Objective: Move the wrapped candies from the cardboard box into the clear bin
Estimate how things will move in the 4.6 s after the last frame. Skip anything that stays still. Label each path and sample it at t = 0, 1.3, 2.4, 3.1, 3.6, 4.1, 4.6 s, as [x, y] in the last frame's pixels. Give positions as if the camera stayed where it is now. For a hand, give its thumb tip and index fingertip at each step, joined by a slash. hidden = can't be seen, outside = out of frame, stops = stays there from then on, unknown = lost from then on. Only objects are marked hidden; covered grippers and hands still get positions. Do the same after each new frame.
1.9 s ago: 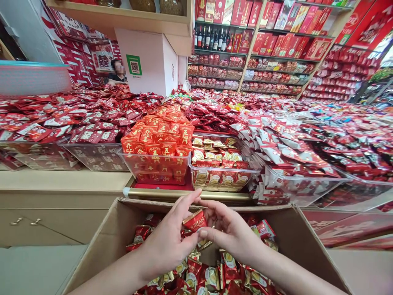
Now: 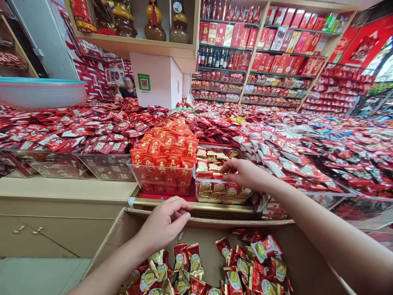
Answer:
red and gold wrapped candy: hidden hidden [219, 230] [237, 171] hidden hidden hidden
left hand: [187, 214]/[194, 212] [176, 212]/[187, 187] [212, 235]/[219, 230] [211, 241]/[213, 242] [211, 250]/[214, 248] unknown

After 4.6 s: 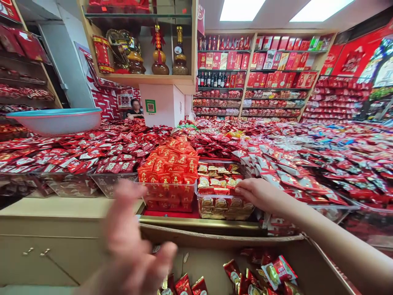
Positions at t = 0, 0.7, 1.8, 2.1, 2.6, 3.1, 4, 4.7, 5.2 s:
red and gold wrapped candy: hidden hidden hidden [220, 229] [216, 224] [205, 224] hidden hidden hidden
left hand: [181, 259]/[190, 244] [195, 282]/[216, 279] outside/[214, 271] [224, 240]/[225, 255] [217, 225]/[223, 230] [211, 225]/[208, 242] [204, 225]/[216, 243] [212, 256]/[216, 258] [201, 258]/[206, 255]
right hand: [235, 187]/[239, 197] [247, 180]/[239, 180] [226, 279]/[212, 262] [221, 212]/[218, 202] [220, 218]/[220, 222] [215, 222]/[211, 203] unknown

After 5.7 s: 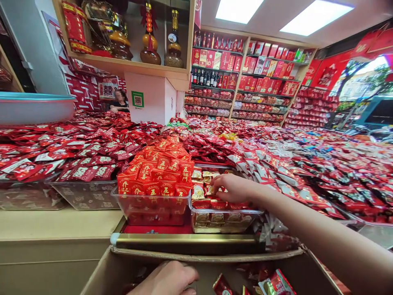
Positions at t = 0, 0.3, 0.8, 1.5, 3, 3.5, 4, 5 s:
red and gold wrapped candy: hidden hidden hidden hidden hidden outside [218, 274] [207, 252]
left hand: [190, 294]/[198, 282] [190, 294]/[196, 288] [188, 294]/[190, 292] outside/[193, 291] outside outside [213, 259]/[229, 277] [206, 256]/[205, 225]
right hand: [220, 193]/[215, 197] [231, 172]/[226, 173] [231, 172]/[227, 172] [231, 179]/[227, 180] outside [213, 283]/[212, 290] [225, 256]/[223, 263] [220, 261]/[213, 251]

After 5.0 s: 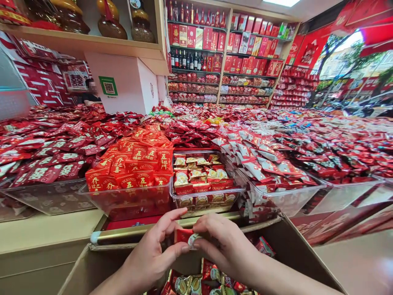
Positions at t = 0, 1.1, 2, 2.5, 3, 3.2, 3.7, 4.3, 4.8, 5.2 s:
red and gold wrapped candy: [187, 238] [178, 174] hidden hidden hidden hidden hidden hidden hidden hidden
red and gold wrapped candy: hidden hidden hidden hidden hidden hidden [198, 244] [192, 239] [212, 159] [202, 170]
left hand: [186, 242]/[185, 212] [180, 240]/[186, 233] [180, 240]/[186, 235] [182, 240]/[187, 234] [182, 241]/[188, 234] [183, 249]/[189, 233] [194, 256]/[200, 230] [192, 252]/[187, 225] [169, 228]/[171, 216] [168, 227]/[173, 215]
right hand: [199, 245]/[193, 236] [183, 172]/[186, 175] [193, 175]/[191, 171] unknown

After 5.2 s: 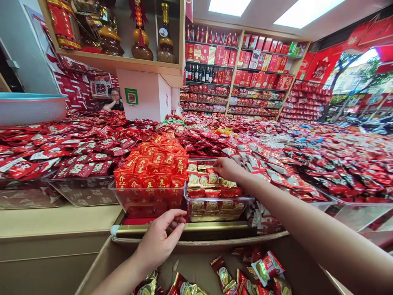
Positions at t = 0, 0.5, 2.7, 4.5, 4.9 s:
red and gold wrapped candy: hidden hidden hidden [202, 250] [215, 216]
left hand: [183, 225]/[187, 215] [185, 229]/[191, 225] [188, 234]/[193, 230] unknown
right hand: [216, 170]/[214, 169] [214, 185]/[208, 179] outside [211, 247]/[208, 250] [228, 237]/[220, 226]

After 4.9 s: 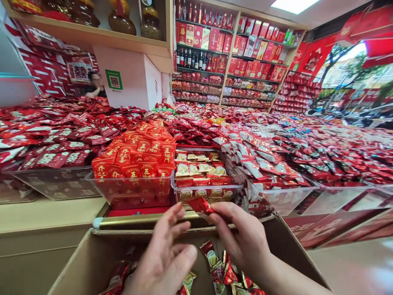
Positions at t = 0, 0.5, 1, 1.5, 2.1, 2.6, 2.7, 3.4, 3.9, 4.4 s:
red and gold wrapped candy: [200, 206] [181, 228] [161, 209] [163, 214] [164, 214] [163, 214] [161, 215] [159, 216] [215, 167] [213, 168]
right hand: [212, 226]/[205, 215] [198, 255]/[189, 242] [212, 153]/[211, 156] [213, 157]/[212, 157] [211, 164]/[207, 159] [213, 157]/[208, 158] [211, 155]/[207, 156] [171, 226]/[169, 223] [220, 169]/[220, 171] [220, 170]/[216, 170]

